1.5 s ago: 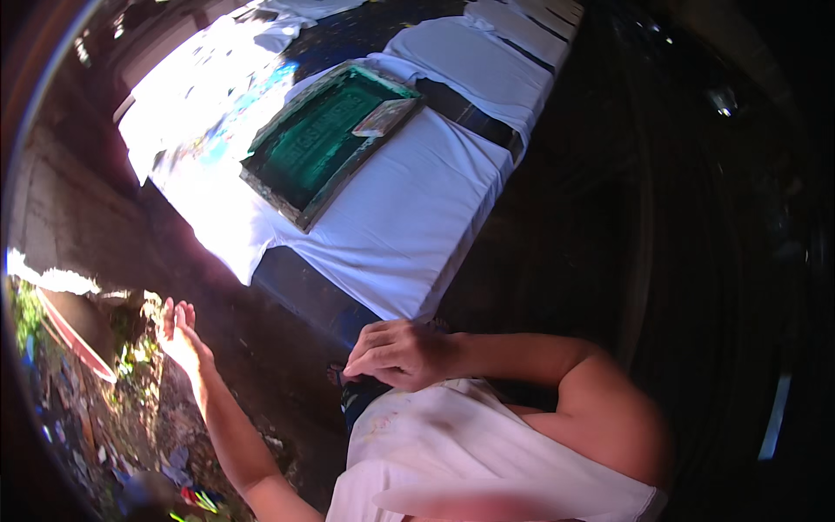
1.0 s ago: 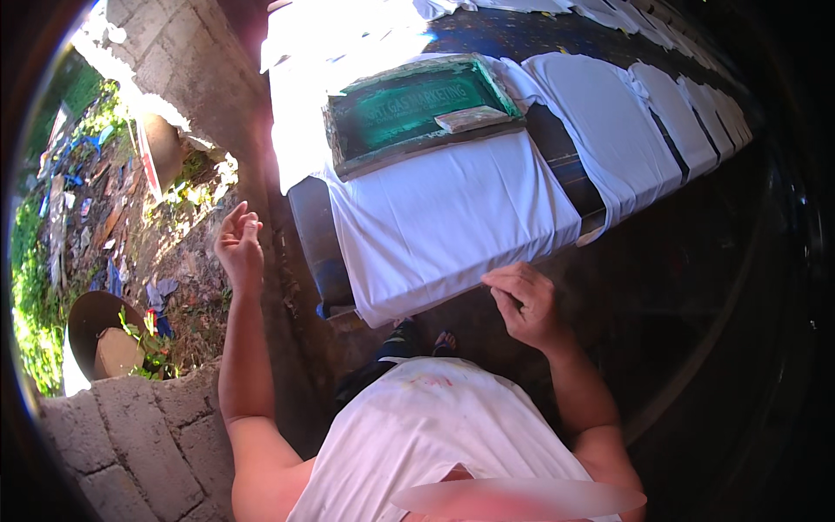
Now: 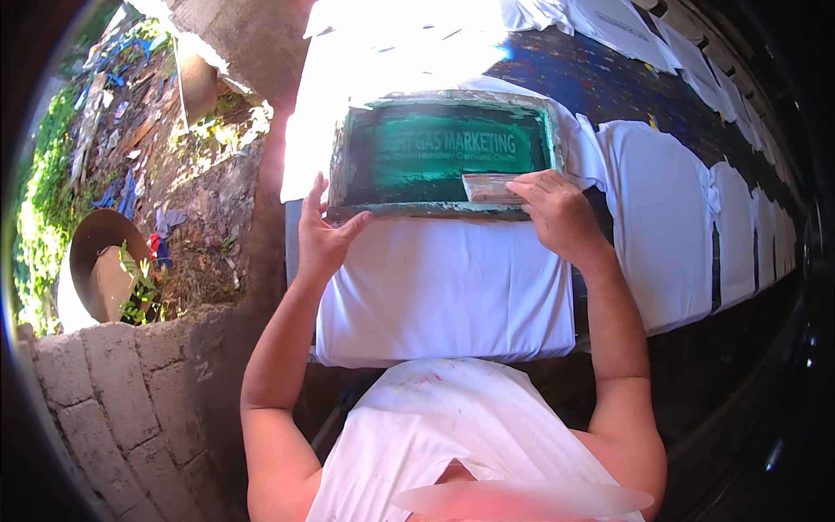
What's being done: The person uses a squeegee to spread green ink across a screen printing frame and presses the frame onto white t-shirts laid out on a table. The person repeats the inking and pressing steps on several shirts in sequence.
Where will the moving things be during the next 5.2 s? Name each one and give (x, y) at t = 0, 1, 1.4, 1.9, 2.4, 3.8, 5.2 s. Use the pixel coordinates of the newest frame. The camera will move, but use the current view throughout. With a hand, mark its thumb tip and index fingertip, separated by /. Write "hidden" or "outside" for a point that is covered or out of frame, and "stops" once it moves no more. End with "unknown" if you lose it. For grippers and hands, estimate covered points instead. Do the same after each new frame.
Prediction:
wooden screen printing frame with green mesh: (446, 154) (447, 161) (447, 164) (443, 167) (451, 164) (565, 272) (669, 312)
paint-stained squeegee: (500, 188) (417, 174) (433, 183) (387, 126) (494, 158) (585, 369) (694, 374)
left hand: (369, 211)/(323, 173) (380, 223)/(337, 169) (380, 223)/(334, 171) (376, 223)/(332, 171) (363, 225)/(317, 174) (467, 276)/(448, 226) (652, 314)/(654, 277)
right hand: (529, 205)/(513, 184) (456, 174)/(431, 166) (472, 188)/(451, 178) (417, 120)/(391, 119) (518, 147)/(500, 150) (670, 353)/(659, 320) (713, 372)/(712, 353)

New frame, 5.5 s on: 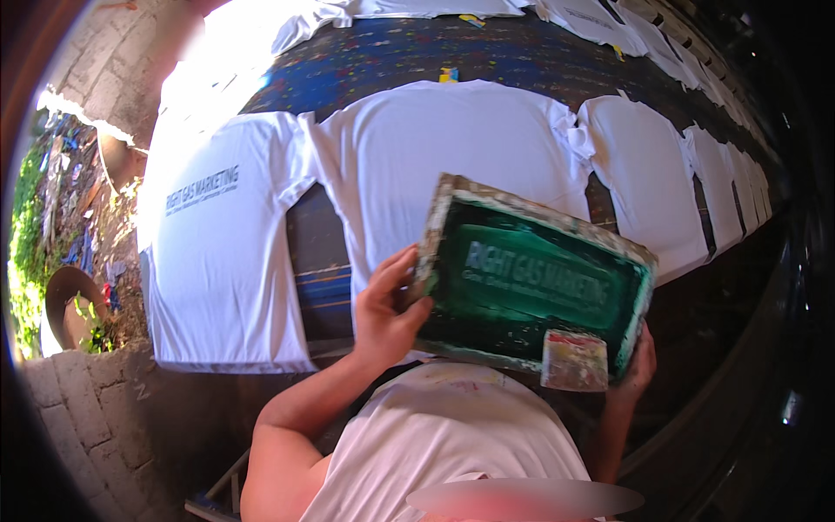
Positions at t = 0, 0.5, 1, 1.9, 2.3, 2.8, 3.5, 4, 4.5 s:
wooden screen printing frame with green mesh: (535, 279) (472, 196) (463, 174) (463, 170) (467, 161) (465, 167) (465, 169) (461, 166) (461, 160)
paint-stained squeegee: (574, 361) (537, 240) (529, 215) (534, 210) (536, 204) (531, 206) (522, 209) (520, 204) (513, 195)
left hand: (425, 302)/(415, 249) (366, 242)/(344, 203) (360, 221)/(338, 188) (375, 216)/(352, 182) (386, 207)/(365, 172) (374, 209)/(355, 177) (361, 206)/(341, 175) (363, 201)/(344, 173) (359, 193)/(340, 165)
right hand: (647, 340)/(638, 317) (593, 202)/(583, 190) (581, 180)/(574, 168) (589, 179)/(581, 168) (598, 171)/(587, 161) (587, 174)/(579, 162) (574, 173)/(568, 159) (572, 170)/(566, 156) (566, 161)/(561, 148)

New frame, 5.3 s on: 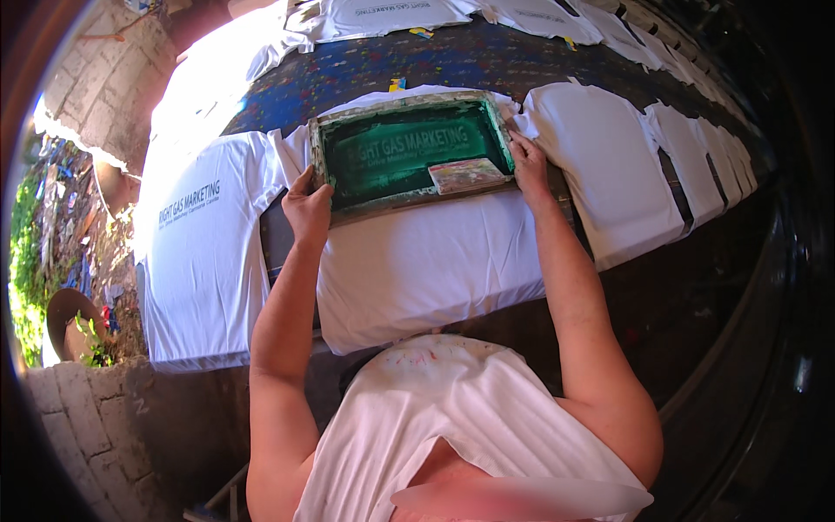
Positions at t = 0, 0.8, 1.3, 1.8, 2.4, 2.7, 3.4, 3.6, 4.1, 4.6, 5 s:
wooden screen printing frame with green mesh: (411, 151) (411, 160) (410, 163) (411, 162) (411, 157) (411, 157) (413, 160) (412, 160) (409, 156) (413, 163) (411, 169)
paint-stained squeegee: (466, 175) (468, 191) (469, 191) (468, 190) (465, 188) (464, 188) (456, 173) (429, 166) (370, 143) (422, 128) (446, 174)
left hand: (327, 186)/(312, 166) (324, 200)/(309, 178) (322, 205)/(307, 181) (321, 199)/(307, 177) (322, 194)/(309, 172) (322, 195)/(308, 172) (327, 196)/(313, 174) (332, 196)/(317, 174) (329, 184)/(319, 170) (324, 191)/(315, 175) (317, 197)/(307, 180)
right hand: (509, 141)/(508, 131) (518, 159)/(516, 146) (519, 161)/(518, 148) (516, 156)/(515, 143) (514, 154)/(512, 141) (513, 155)/(512, 142) (480, 178)/(463, 166) (453, 163)/(433, 156) (396, 142)/(372, 139) (449, 131)/(423, 128) (479, 164)/(451, 162)

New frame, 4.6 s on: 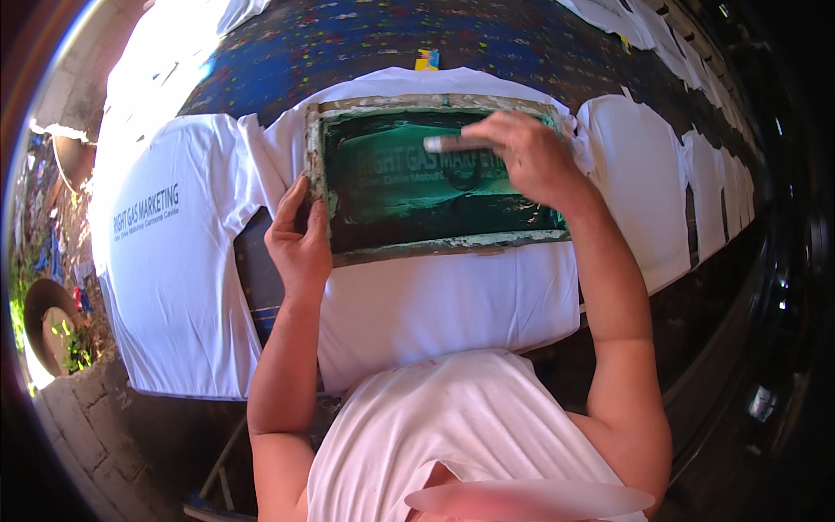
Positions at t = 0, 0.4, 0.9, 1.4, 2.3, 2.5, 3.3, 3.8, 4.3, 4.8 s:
paint-stained squeegee: (465, 142) (489, 215) (506, 179) (523, 173) (451, 135) (388, 142) (392, 197) (377, 137) (501, 178) (492, 213)
left hand: (318, 204)/(305, 179) (308, 212)/(295, 186) (299, 213)/(287, 188) (311, 202)/(298, 172) (321, 192)/(314, 167) (321, 192)/(315, 167) (319, 196)/(312, 172) (314, 199)/(308, 174) (292, 213)/(286, 188) (299, 203)/(291, 182)
right hand: (501, 155)/(467, 144) (530, 208)/(498, 200) (539, 189)/(513, 177) (541, 195)/(537, 179) (455, 157)/(461, 146) (403, 169)/(402, 147) (428, 200)/(395, 189) (417, 134)/(382, 129) (529, 163)/(505, 170) (525, 209)/(503, 201)

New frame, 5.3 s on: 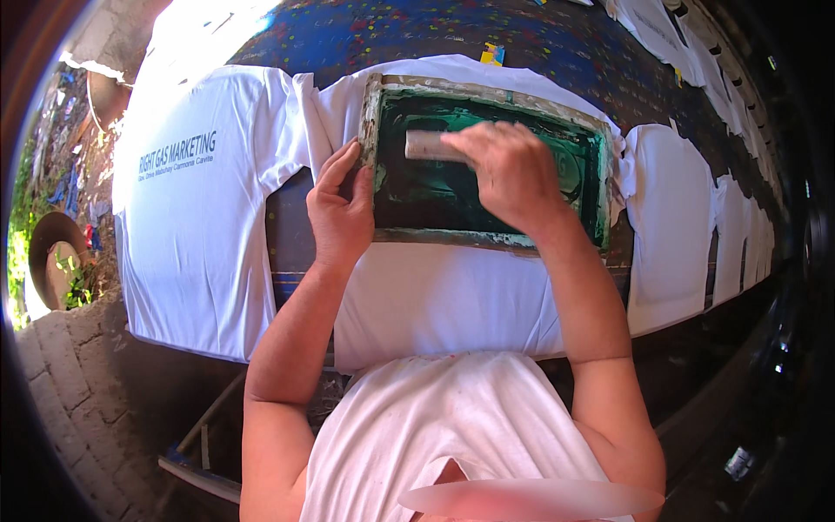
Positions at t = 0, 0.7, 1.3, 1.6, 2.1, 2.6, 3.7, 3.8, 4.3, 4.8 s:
wooden screen printing frame with green mesh: (487, 164) (487, 166) (472, 177) (474, 172) (503, 164) (593, 304) (655, 329) (655, 325) (689, 327) (690, 318)
paint-stained squeegee: (444, 146) (434, 139) (562, 201) (551, 225) (551, 244) (602, 385) (657, 388) (658, 384) (679, 388) (686, 381)
left hand: (365, 169)/(358, 143) (360, 174)/(353, 149) (329, 178)/(322, 154) (345, 184)/(329, 148) (347, 191)/(343, 160) (511, 319)/(523, 289) (643, 355)/(643, 352) (648, 351)/(648, 348) (685, 341)/(694, 329) (679, 333)/(693, 309)
right hand: (477, 156)/(451, 140) (473, 133)/(446, 127) (587, 199)/(573, 196) (573, 243)/(562, 226) (616, 207)/(613, 185) (656, 370)/(649, 345) (677, 376)/(675, 356) (678, 372)/(675, 353) (696, 389)/(696, 373) (711, 389)/(708, 372)

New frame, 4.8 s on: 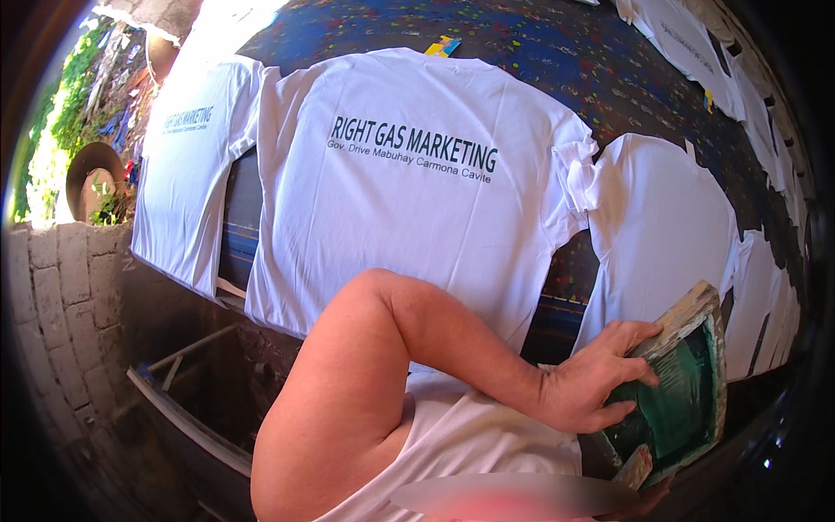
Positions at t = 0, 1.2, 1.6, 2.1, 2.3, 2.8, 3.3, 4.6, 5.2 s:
wooden screen printing frame with green mesh: (665, 391) (687, 357) (721, 355) (709, 371) (700, 350) (675, 268) (673, 247) (670, 241) (668, 231)
paint-stained squeegee: (634, 468) (673, 436) (709, 414) (701, 426) (697, 409) (691, 324) (694, 305) (693, 298) (682, 277)
left hand: (623, 407)/(651, 380) (655, 388)/(676, 365) (707, 373)/(718, 361) (695, 380)/(706, 369) (658, 356)/(675, 341) (602, 274)/(614, 250) (603, 253)/(611, 231) (606, 240)/(613, 226) (596, 219)/(602, 197)
right hand: (671, 484)/(677, 463) (696, 428)/(701, 407) (725, 408)/(727, 387) (716, 426)/(718, 404) (721, 404)/(720, 383) (720, 305)/(718, 289) (719, 288)/(717, 273) (719, 282)/(717, 267) (713, 264)/(713, 253)

